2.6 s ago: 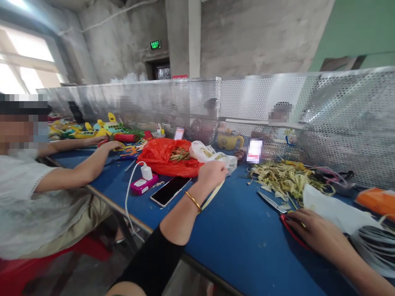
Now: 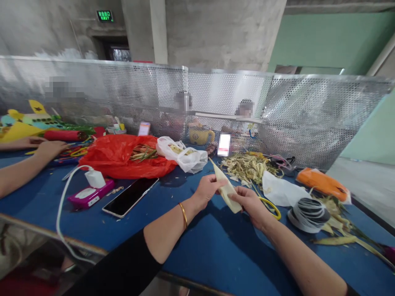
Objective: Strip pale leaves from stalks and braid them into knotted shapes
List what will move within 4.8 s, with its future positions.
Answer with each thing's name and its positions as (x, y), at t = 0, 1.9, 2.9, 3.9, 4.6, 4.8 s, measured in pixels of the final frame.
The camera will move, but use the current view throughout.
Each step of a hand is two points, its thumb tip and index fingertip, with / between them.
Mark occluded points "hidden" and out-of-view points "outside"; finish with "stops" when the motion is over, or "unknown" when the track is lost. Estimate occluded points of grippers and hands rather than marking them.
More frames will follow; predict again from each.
pale husk leaf, split into strips: (226, 189) (225, 194) (223, 197) (252, 183) (244, 181) (240, 182)
leafy pale green stalk: hidden hidden (166, 145) (220, 199) (189, 177) (188, 174)
thin green stalks: hidden hidden (152, 139) (189, 190) stops
right hand: (226, 194)/(232, 198) (222, 195)/(229, 205) (223, 197)/(229, 204) (250, 177)/(247, 182) (243, 181)/(244, 189) (240, 183)/(240, 191)

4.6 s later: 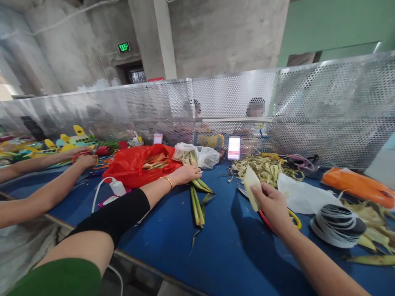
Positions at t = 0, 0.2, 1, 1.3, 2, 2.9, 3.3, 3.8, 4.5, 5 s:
pale husk leaf, split into strips: (252, 186) (249, 187) (239, 195) (231, 192) (238, 209) (234, 232) (233, 238) (235, 240) (226, 230) (227, 206)
leafy pale green stalk: (199, 183) (198, 180) (192, 177) stops
left hand: (195, 175)/(199, 177) (187, 177)/(203, 172) (244, 192)/(243, 192) (231, 188)/(231, 191) (228, 188)/(229, 185) (237, 195)/(237, 198) (237, 199)/(238, 204) (237, 200)/(237, 205) (236, 194)/(231, 203) (222, 183)/(220, 192)
right hand: (251, 186)/(254, 195) (249, 188)/(250, 197) (235, 198)/(235, 191) (238, 199)/(240, 196) (252, 182)/(257, 186) (235, 200)/(239, 196) (235, 200)/(240, 203) (238, 201)/(240, 206) (239, 199)/(241, 203) unknown

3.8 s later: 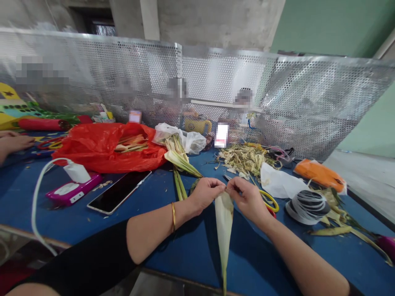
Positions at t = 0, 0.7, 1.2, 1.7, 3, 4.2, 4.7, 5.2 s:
pale husk leaf, split into strips: (224, 226) (215, 217) (215, 193) (216, 204) (228, 228) (229, 223) (213, 188) (208, 191)
left hand: (227, 187)/(226, 192) (227, 182)/(220, 190) (211, 171)/(209, 180) (216, 173)/(213, 181) (228, 186)/(230, 192) (231, 184)/(228, 190) (203, 164)/(205, 165) (205, 164)/(206, 164)

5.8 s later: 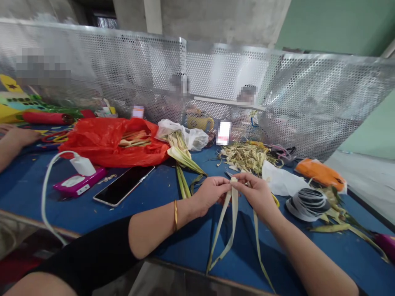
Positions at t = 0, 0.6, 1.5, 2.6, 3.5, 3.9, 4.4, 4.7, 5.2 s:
pale husk leaf, split into strips: (230, 218) (218, 219) (226, 230) (185, 181) (192, 179) (201, 195) (202, 192) (203, 192) (192, 179)
leafy pale green stalk: (185, 161) (185, 161) (185, 161) (193, 166) (225, 182) (233, 203) (227, 209) (225, 211) (202, 182)
left hand: (237, 185)/(236, 191) (239, 192)/(238, 194) (240, 197)/(241, 202) (197, 158)/(193, 160) (214, 160)/(205, 161) (225, 172)/(219, 176) (226, 175)/(218, 181) (227, 177)/(219, 185) unknown
right hand: (231, 181)/(233, 180) (237, 176)/(237, 181) (231, 181)/(225, 179) (234, 175)/(231, 186) (237, 176)/(234, 176) (229, 182)/(229, 185) (233, 184)/(230, 171) (240, 180)/(237, 183) (279, 160)/(279, 163)

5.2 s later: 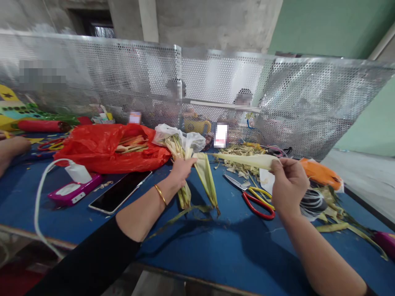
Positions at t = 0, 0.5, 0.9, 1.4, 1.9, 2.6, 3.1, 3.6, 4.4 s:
pale husk leaf, split into strips: (189, 183) (179, 171) (213, 180) stops
leafy pale green stalk: (196, 184) (179, 164) stops
pale leaf with green edge: (250, 160) (236, 173) (220, 208) (219, 216) (220, 218) (221, 221) (221, 218) (220, 218) (216, 216)
right hand: (274, 161)/(274, 164) (253, 166)/(255, 171) (231, 184)/(232, 182) (226, 187)/(228, 186) (226, 186)/(230, 190) (228, 186)/(231, 191) (229, 184)/(230, 189) (228, 184)/(230, 188) (228, 182)/(228, 185)

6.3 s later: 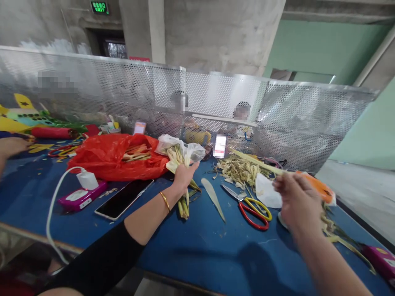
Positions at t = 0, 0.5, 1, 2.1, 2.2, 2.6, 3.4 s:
pale husk leaf, split into strips: (185, 187) (206, 188) (221, 227) (218, 234) (218, 234) (218, 236) (251, 180)
left hand: (200, 161)/(199, 165) (226, 167)/(231, 176) (248, 203)/(251, 218) (248, 207)/(240, 217) (248, 207)/(240, 216) (250, 211)/(240, 220) (226, 180)/(237, 193)
right hand: (284, 175)/(286, 177) (254, 184)/(255, 191) (243, 195)/(242, 191) (246, 190)/(234, 184) (244, 191)/(233, 185) (239, 197)/(237, 202) (263, 187)/(258, 187)

